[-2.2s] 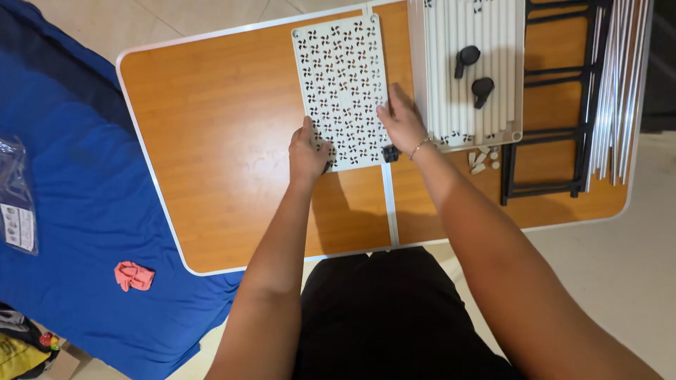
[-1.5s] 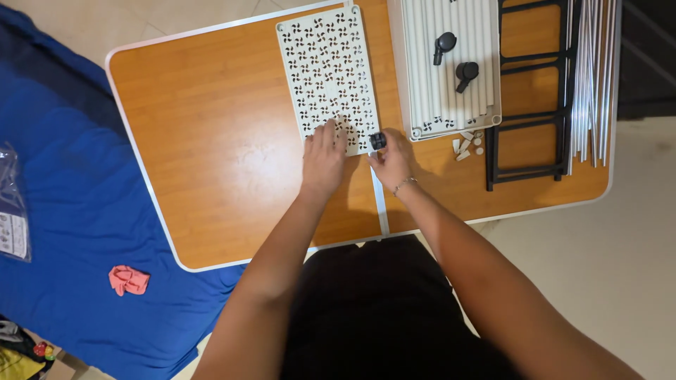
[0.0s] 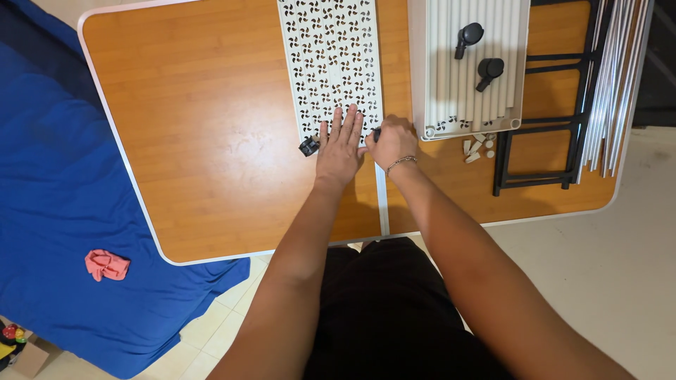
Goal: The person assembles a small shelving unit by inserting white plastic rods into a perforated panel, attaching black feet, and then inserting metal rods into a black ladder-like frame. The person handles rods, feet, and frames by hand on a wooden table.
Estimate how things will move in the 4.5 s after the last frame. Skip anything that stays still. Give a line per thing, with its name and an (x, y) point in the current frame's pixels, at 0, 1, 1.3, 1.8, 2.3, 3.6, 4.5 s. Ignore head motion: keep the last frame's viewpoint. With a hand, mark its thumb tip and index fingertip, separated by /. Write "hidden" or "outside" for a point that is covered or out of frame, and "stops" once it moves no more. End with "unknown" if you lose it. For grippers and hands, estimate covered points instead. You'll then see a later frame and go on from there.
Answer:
white perforated tray: (334, 70) (335, 69) (332, 66) (379, 65) (397, 56) (345, 55) (338, 62)
black caster wheel: (377, 134) (366, 134) (388, 136) (487, 114) (491, 102) (461, 117) (461, 117)
left hand: (365, 148)/(359, 113) (357, 146)/(359, 115) (366, 150)/(358, 114) (418, 139)/(420, 99) (463, 113)/(482, 92) (333, 148)/(314, 106) (311, 158)/(303, 122)
right hand: (371, 134)/(384, 132) (358, 127)/(369, 132) (376, 132)/(386, 126) (474, 120)/(491, 98) (480, 111)/(496, 91) (375, 141)/(369, 120) (313, 159)/(310, 137)

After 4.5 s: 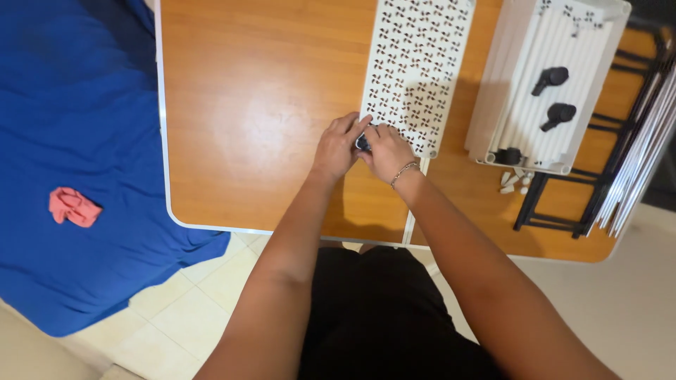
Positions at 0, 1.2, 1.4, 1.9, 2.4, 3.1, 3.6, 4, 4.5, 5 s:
white perforated tray: (416, 72) (404, 76) (421, 68) (421, 68) (421, 68) (406, 68) (420, 65) (428, 69) (444, 66) (490, 68)
black caster wheel: (363, 141) (370, 151) (394, 145) (507, 135) (557, 138) (567, 139) stops
left hand: (360, 152)/(370, 116) (360, 162)/(362, 125) (382, 163)/(381, 129) (489, 139)/(498, 127) (517, 134)/(528, 127) (375, 120)/(344, 105) (385, 118)/(366, 111) (386, 121)/(368, 115) (402, 122)/(381, 102) (450, 139)/(455, 126)
right hand: (362, 153)/(368, 133) (362, 158)/(374, 144) (389, 151)/(398, 136) (482, 135)/(496, 121) (524, 136)/(536, 132) (562, 139)/(571, 135) (588, 145)/(618, 132) (435, 140)/(463, 115) (438, 131)/(447, 121) (453, 121)/(445, 111)

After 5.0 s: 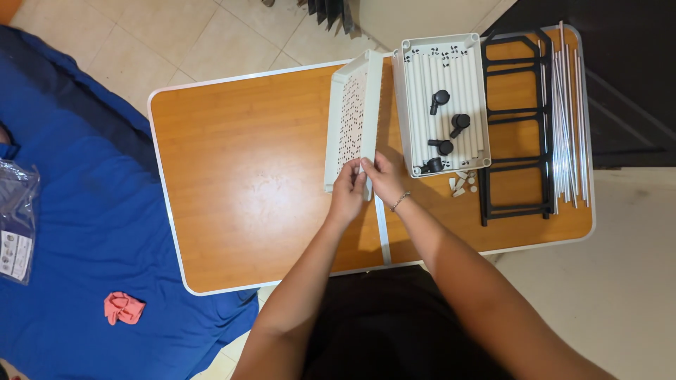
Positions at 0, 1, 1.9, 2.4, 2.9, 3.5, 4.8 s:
white perforated tray: (354, 118) (341, 130) (308, 136) (308, 136) (308, 136) hidden hidden
stack of white trays holding plastic rods: (444, 106) (444, 106) (444, 106) (419, 115) (386, 116) (325, 136) (195, 161)
left hand: (364, 173)/(365, 163) (318, 187)/(316, 181) (389, 123)/(384, 119) (380, 125)/(369, 117) (344, 130)/(337, 118) (293, 148)/(291, 135) (183, 183)/(195, 172)
right hand: (364, 159)/(359, 153) (379, 158)/(379, 148) (531, 112)/(500, 109) (473, 119)/(451, 124) (441, 127)/(428, 133) (378, 141)/(368, 142) (262, 161)/(267, 165)

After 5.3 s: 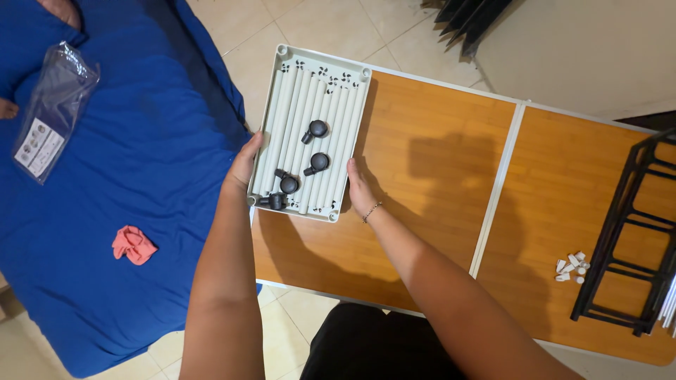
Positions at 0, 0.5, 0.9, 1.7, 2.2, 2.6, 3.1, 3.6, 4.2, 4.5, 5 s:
stack of white trays holding plastic rods: (311, 134) (349, 151) stops
black ladder-like frame: (637, 227) (637, 227) (637, 227) (626, 240) (635, 241) (625, 237) (639, 242) (643, 233) (662, 240) (667, 238) outside
left hand: (257, 130)/(271, 125) (232, 237)/(237, 231) (401, 258)/(391, 259) (536, 244)/(524, 238) (580, 252)/(560, 248) (564, 249)/(549, 240) (582, 254)/(563, 248) (573, 256)/(555, 248) (556, 257)/(536, 245) (565, 249)/(537, 221) (571, 219)/(552, 184)
right hand: (352, 160)/(344, 159) (459, 239)/(456, 230) (508, 298)/(508, 294) (606, 299)/(616, 300) (598, 300)/(605, 300) (598, 300)/(606, 301) (598, 300)/(606, 300) (615, 305)/(622, 304) (624, 306)/(631, 307) (624, 308)/(633, 309) (625, 301)/(632, 299)

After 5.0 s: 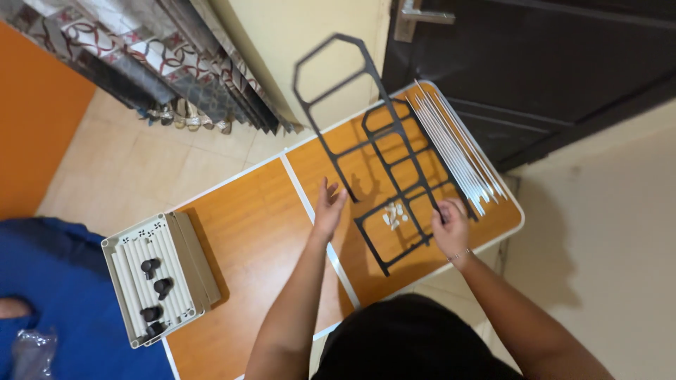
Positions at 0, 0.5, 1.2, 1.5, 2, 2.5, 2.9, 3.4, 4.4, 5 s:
black ladder-like frame: (370, 146) (318, 120) (260, 151) (260, 153) (269, 154) (259, 210) (268, 212) (254, 221) (233, 254) (247, 242)
left hand: (346, 193)/(328, 179) (302, 217)/(305, 207) (252, 255)/(257, 242) (242, 261)/(248, 246) (249, 249)/(255, 234) (240, 275)/(244, 267) (255, 265)/(242, 250) (271, 273)/(233, 249) (222, 269)/(229, 266) (232, 262)/(223, 258)
right hand: (434, 212)/(436, 207) (401, 207)/(406, 203) (345, 231)/(342, 206) (331, 200)/(325, 203) (343, 209)/(340, 216) (322, 238)/(312, 222) (311, 234)/(304, 232) (285, 242)/(281, 240) (315, 252)/(319, 237) (435, 231)/(441, 224)

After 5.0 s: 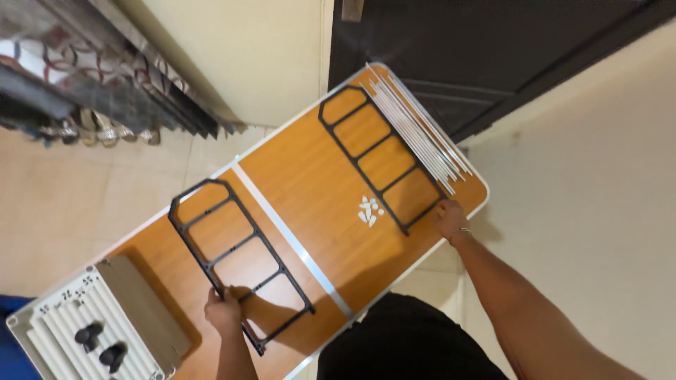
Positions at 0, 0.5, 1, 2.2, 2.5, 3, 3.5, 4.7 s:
thin metal rod: hidden hidden hidden hidden (434, 128) (351, 151) (227, 256) (188, 271)
left hand: (228, 283)/(217, 281) (263, 308)/(238, 304) (298, 305)/(280, 298) (438, 130)/(446, 122) (413, 119)/(417, 104) (313, 135)/(301, 123) (163, 285)/(157, 275) (143, 304)/(133, 308)
right hand: (431, 208)/(436, 200) (451, 166)/(453, 156) (456, 163)/(457, 160) (474, 167)/(478, 163) (474, 166)/(478, 161) (411, 165)/(409, 161) (293, 236)/(291, 230) (230, 266)/(228, 263)

